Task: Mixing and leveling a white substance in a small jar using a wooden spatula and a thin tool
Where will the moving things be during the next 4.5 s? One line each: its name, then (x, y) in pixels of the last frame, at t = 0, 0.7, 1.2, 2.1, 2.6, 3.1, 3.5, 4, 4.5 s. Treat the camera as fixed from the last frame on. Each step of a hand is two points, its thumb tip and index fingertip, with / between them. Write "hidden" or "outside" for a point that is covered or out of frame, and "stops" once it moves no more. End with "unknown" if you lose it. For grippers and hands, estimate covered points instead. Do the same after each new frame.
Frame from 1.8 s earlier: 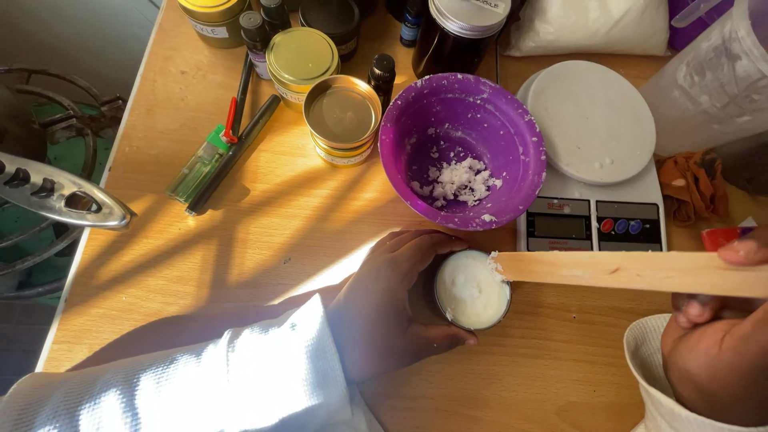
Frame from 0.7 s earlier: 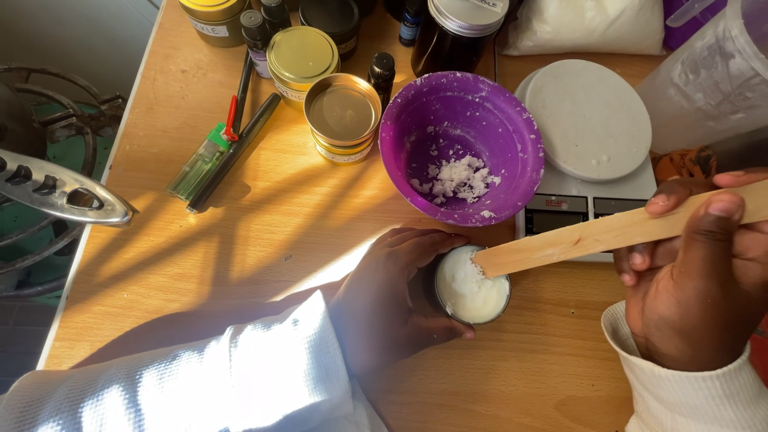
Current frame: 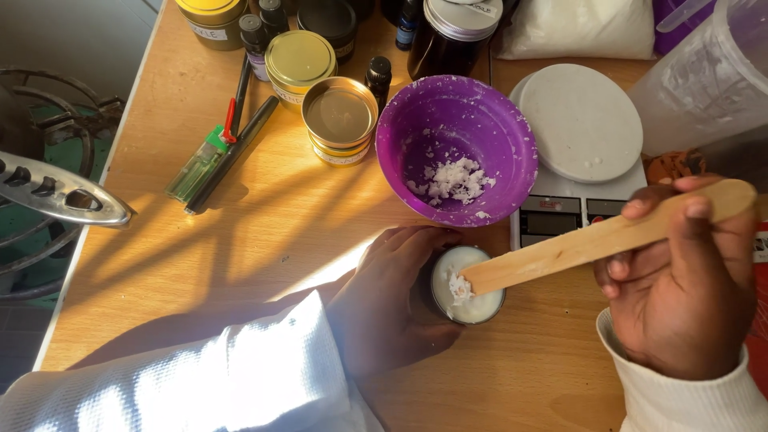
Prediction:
flat wooden spatula: (610, 238) (626, 310) (640, 303) (636, 229) (617, 234) (646, 270) (635, 230) (595, 228) (647, 257)
left hand: (456, 337)/(456, 237) (453, 331)/(457, 240) (464, 342)/(455, 237) (468, 334)/(466, 244) (472, 341)/(467, 248) stops
right hand: (695, 203)/(684, 192) (764, 384)/(673, 342) (736, 332)/(673, 320) (741, 195)/(726, 180) (693, 194)/(687, 187) (762, 270)/(714, 277) (741, 209)/(725, 198) (678, 186)/(664, 182) outside/(735, 255)

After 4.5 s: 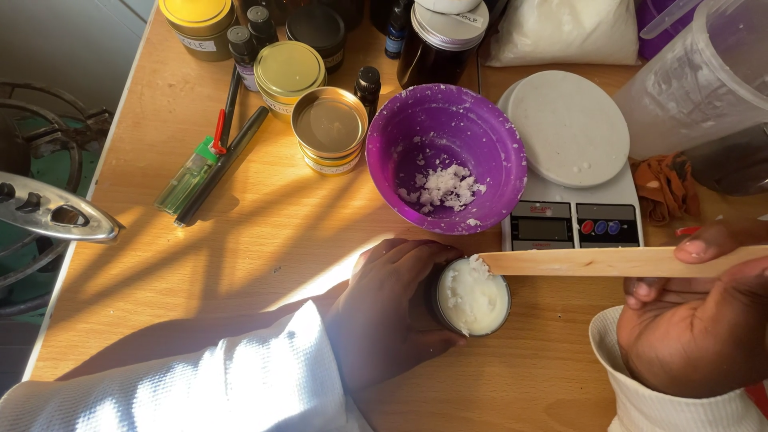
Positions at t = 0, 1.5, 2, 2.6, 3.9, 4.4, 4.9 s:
flat wooden spatula: (636, 262) (568, 230) (637, 263) (600, 233) (585, 229) (574, 229) (575, 234)
left hand: (460, 348)/(459, 253) (462, 359)/(465, 264) (461, 357)/(458, 263) (461, 357)/(463, 265) (453, 349)/(459, 264) (447, 350)/(460, 263) (445, 343)/(457, 260)
right hand: (763, 263)/(721, 258) (637, 192)/(625, 192) outside/(753, 234) (681, 202)/(666, 198) (669, 190)/(649, 188) (634, 193)/(620, 184) (619, 207)/(621, 177)

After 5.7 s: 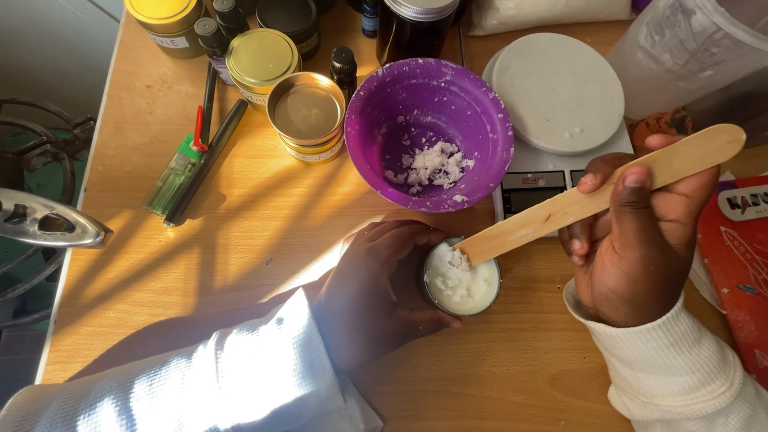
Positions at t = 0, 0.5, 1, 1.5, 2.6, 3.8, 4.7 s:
flat wooden spatula: (600, 196) (618, 202) (638, 199) (553, 207) (620, 195) (660, 221) (568, 206)
left hand: (464, 331)/(443, 237) (460, 330)/(439, 240) (444, 324)/(445, 232) (450, 323)/(447, 233) (438, 323)/(442, 233) (443, 323)/(441, 234) (449, 327)/(446, 234)
right hand: (639, 163)/(655, 148) (656, 174)/(670, 155) (676, 172)/(699, 157) (596, 170)/(595, 157) (651, 163)/(670, 152) (710, 199)/(731, 176) (609, 176)/(612, 166)

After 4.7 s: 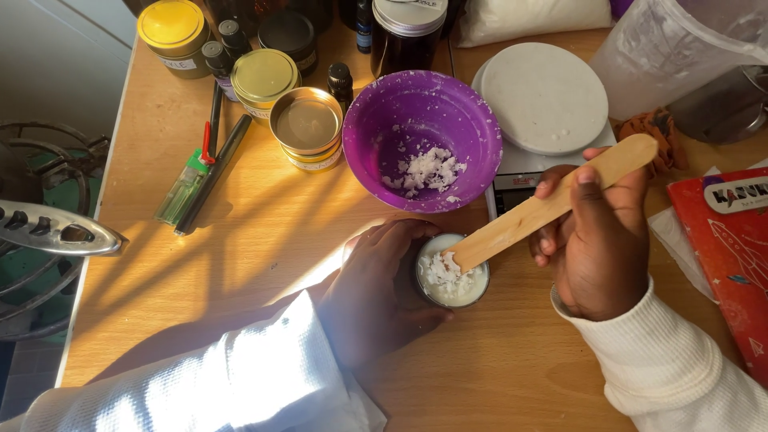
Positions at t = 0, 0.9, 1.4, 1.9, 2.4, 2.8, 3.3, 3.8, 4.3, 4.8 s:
flat wooden spatula: (553, 203) (635, 196) (587, 191) (570, 200) (590, 190) (621, 205) (561, 194) (564, 200) (608, 197) (583, 195)
right hand: (589, 172)/(593, 163) (664, 169)/(690, 159) (615, 164)/(625, 154) (602, 167)/(607, 157) (621, 166)/(634, 143) (663, 180)/(693, 152) (588, 166)/(598, 152) (591, 171)/(599, 155) (635, 174)/(658, 152) (604, 169)/(618, 154)

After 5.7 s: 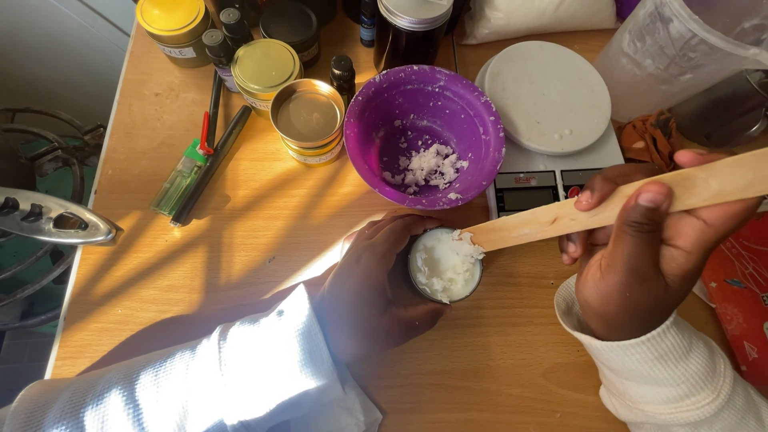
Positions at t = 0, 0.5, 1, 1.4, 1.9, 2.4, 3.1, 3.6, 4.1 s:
flat wooden spatula: (630, 204) (594, 194) (562, 199) (626, 246) (636, 255) (599, 297) (632, 266) (644, 203) (612, 190)
right hand: (655, 184)/(683, 169) (616, 168)/(633, 152) (596, 173)/(600, 159) (665, 240)/(702, 223) (678, 251)/(712, 224) (605, 303)/(646, 295) (666, 269)/(739, 258) (670, 176)/(697, 157) (629, 166)/(644, 150)

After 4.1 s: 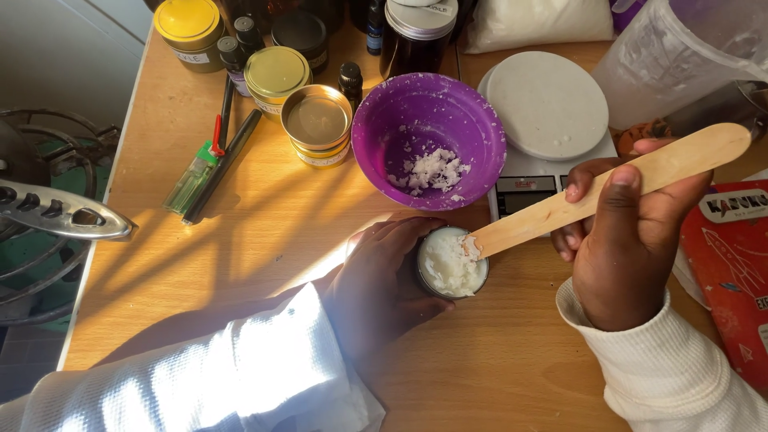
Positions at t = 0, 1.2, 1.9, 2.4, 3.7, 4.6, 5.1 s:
flat wooden spatula: (608, 192) (616, 286) (636, 218) (631, 196) (623, 249) (630, 192) (544, 203)
right hand: (624, 168)/(638, 154) (622, 287)/(668, 289) (662, 202)/(689, 193) (650, 172)/(667, 167) (649, 250)/(683, 232) (640, 168)/(656, 164) (569, 174)/(569, 171)

